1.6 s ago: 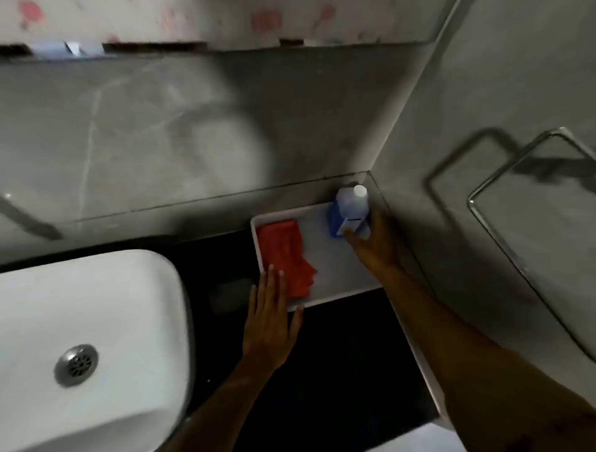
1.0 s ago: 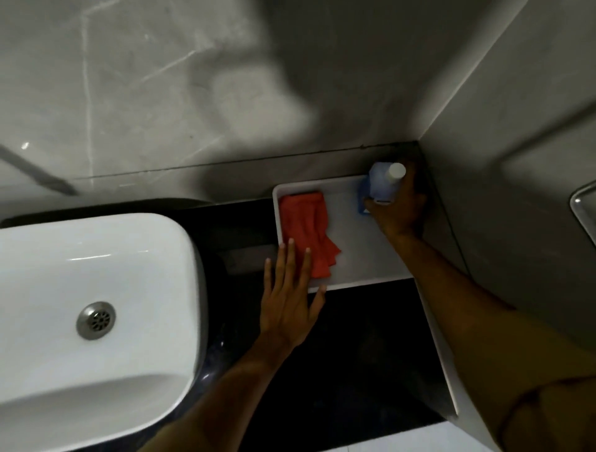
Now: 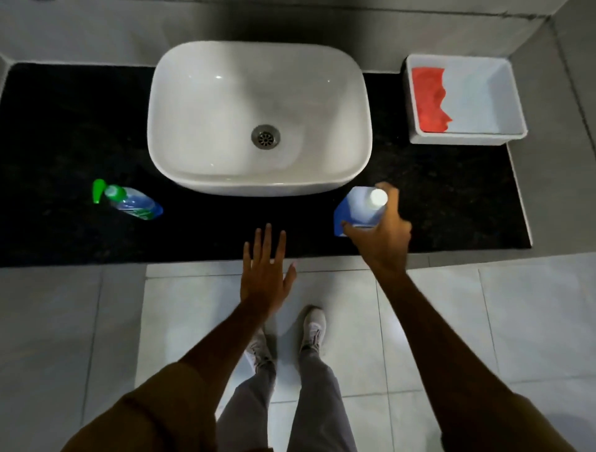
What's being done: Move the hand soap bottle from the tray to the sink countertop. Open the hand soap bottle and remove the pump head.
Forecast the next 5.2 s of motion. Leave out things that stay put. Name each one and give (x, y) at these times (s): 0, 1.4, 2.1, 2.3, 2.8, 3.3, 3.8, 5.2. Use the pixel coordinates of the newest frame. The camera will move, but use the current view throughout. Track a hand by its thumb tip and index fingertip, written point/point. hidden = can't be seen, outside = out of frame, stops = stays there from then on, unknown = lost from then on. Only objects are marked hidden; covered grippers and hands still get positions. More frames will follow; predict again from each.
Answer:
large translucent bottle of blue soap: (359, 211) (342, 212) stops
small white screw cap: (377, 198) (357, 200) stops
small clear Dettol soap bottle: (140, 205) (140, 205) (215, 218) (215, 220) (217, 219) (218, 218) (221, 216) (216, 220)
green pump head with tube: (108, 192) (117, 191) (204, 213) (205, 213) (209, 208) (208, 210) (193, 185) (173, 213)
left hand: (293, 265)/(278, 234) (126, 215)/(112, 190) (222, 214)/(202, 205) (215, 221)/(197, 198) (212, 222)/(205, 195) (208, 220)/(197, 197) (197, 199)/(184, 182) (167, 254)/(158, 251)
right hand: (341, 224)/(380, 188) (125, 214)/(131, 191) (215, 229)/(220, 208) (213, 229)/(219, 208) (210, 229)/(218, 206) (208, 229)/(217, 207) (207, 232)/(217, 207) (233, 245)/(245, 218)

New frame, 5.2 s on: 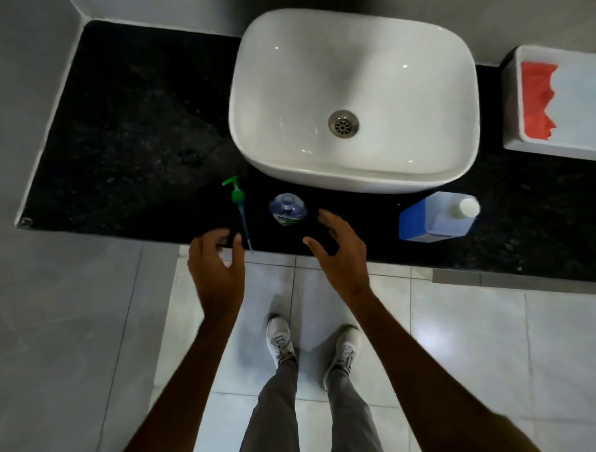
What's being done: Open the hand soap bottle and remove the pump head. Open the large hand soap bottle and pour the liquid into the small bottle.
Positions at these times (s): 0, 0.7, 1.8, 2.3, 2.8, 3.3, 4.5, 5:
large translucent bottle of blue soap: (435, 218) (453, 219) (442, 218) (444, 215) (436, 216) (438, 217) hidden hidden
small white screw cap: (468, 208) hidden (477, 209) (478, 206) (391, 227) (385, 235) (385, 235) hidden
left hand: (237, 240)/(227, 236) (469, 219)/(462, 198) (482, 227)/(460, 184) (490, 213)/(474, 193) (396, 235)/(388, 222) (329, 252)/(294, 227) unknown
right hand: (306, 240)/(321, 211) (450, 235)/(467, 197) (466, 230)/(474, 203) (463, 228)/(469, 200) (423, 241)/(466, 193) (415, 235)/(470, 191) unknown

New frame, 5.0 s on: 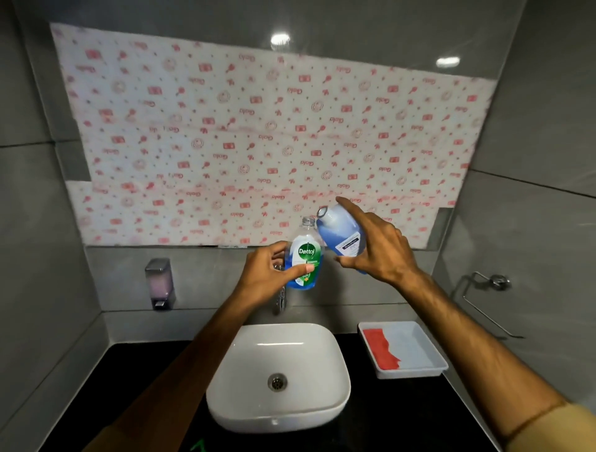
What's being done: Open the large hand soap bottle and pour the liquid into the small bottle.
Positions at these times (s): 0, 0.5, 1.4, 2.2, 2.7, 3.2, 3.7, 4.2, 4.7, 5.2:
large translucent bottle of blue soap: (341, 231) (337, 226) (338, 218) (338, 215) stops
left hand: (309, 268)/(299, 250) (308, 265)/(298, 246) (305, 259)/(295, 240) (305, 260)/(296, 241) (304, 261)/(294, 241) (304, 259)/(293, 239) (304, 260)/(294, 240) (304, 262)/(294, 242) (306, 262)/(296, 242) (303, 261)/(293, 239)
right hand: (337, 257)/(347, 198) (337, 255)/(339, 193) (335, 243)/(332, 182) (342, 242)/(331, 182) stops

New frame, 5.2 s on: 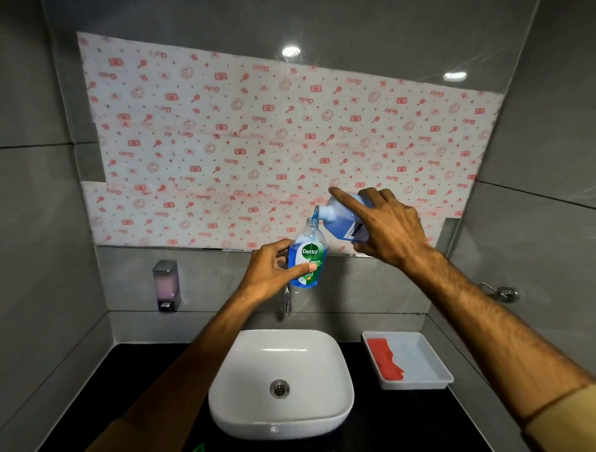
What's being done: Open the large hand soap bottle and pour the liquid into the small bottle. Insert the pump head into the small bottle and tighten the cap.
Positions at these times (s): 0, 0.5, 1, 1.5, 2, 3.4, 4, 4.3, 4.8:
large translucent bottle of blue soap: (346, 218) (340, 240) (353, 390) (342, 449) (339, 444) stops
small clear Dettol soap bottle: (307, 254) (304, 269) (276, 392) outside stops
green pump head with tube: (199, 448) (199, 448) (199, 448) (199, 448) (199, 448) (231, 413) (236, 421) (255, 437) (257, 449)
left hand: (311, 264)/(301, 243) (308, 283)/(298, 263) (283, 411)/(272, 388) outside outside (233, 419)/(226, 409) (239, 427)/(232, 416) (258, 445)/(251, 432) outside/(251, 444)
right hand: (354, 247)/(342, 188) (342, 268)/(345, 209) (338, 416)/(360, 370) outside/(352, 433) outside/(358, 422) outside outside/(255, 450) outside outside/(258, 450)

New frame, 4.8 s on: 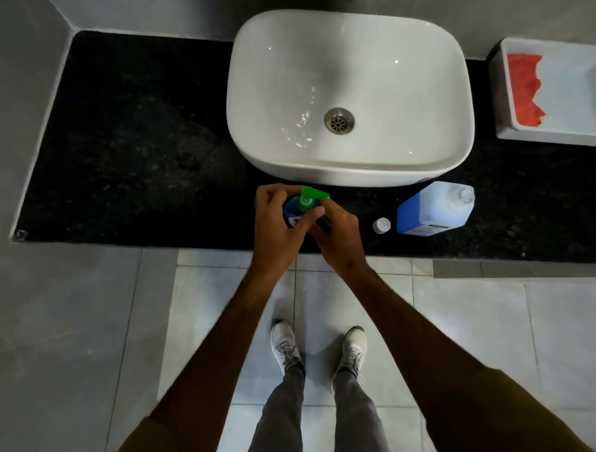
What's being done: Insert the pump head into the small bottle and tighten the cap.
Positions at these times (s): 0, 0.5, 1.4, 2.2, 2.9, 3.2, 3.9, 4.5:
small clear Dettol soap bottle: (300, 213) (303, 207) (300, 209) (298, 206) (307, 211) (307, 212) (271, 208) (184, 160)
green pump head with tube: (308, 199) (306, 192) (303, 195) (307, 194) (308, 198) (307, 198) (270, 193) (166, 138)
left hand: (318, 209)/(299, 191) (304, 203)/(300, 176) (318, 210)/(298, 183) (315, 207)/(310, 185) (304, 196)/(315, 205) (303, 195)/(316, 201) (259, 217)/(255, 191) (164, 166)/(162, 144)
right hand: (304, 217)/(309, 196) (300, 216)/(308, 193) (303, 214)/(309, 192) (300, 215)/(308, 192) (298, 219)/(307, 196) (300, 219)/(308, 197) (262, 219)/(277, 190) (187, 167)/(184, 140)

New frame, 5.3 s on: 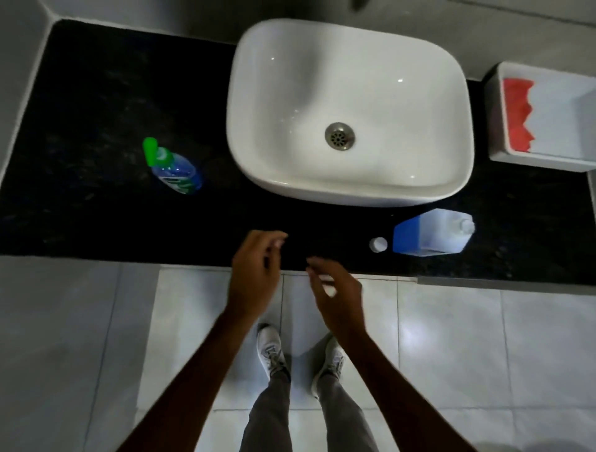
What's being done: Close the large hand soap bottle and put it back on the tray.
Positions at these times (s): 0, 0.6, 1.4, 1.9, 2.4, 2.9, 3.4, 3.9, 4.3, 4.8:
large translucent bottle of blue soap: (431, 233) (435, 233) (445, 228) (441, 233) (444, 237) (444, 233) (441, 233) (441, 236) (435, 235) outside
small white screw cap: (378, 244) (384, 237) (468, 225) (464, 224) (466, 232) (467, 226) (461, 225) (461, 226) (452, 225) outside
left hand: (275, 244)/(283, 236) (391, 239)/(384, 232) (484, 247)/(482, 208) (485, 237)/(472, 209) (467, 243)/(491, 222) (485, 247)/(489, 199) (483, 245)/(469, 210) (472, 238)/(466, 215) (466, 242)/(440, 202) (575, 186)/(556, 154)
right hand: (310, 275)/(308, 260) (444, 245)/(463, 214) (448, 243)/(457, 211) (450, 240)/(454, 211) (448, 244)/(456, 212) (452, 242)/(458, 211) (449, 240)/(456, 210) (450, 238)/(453, 209) (429, 240)/(461, 211) outside

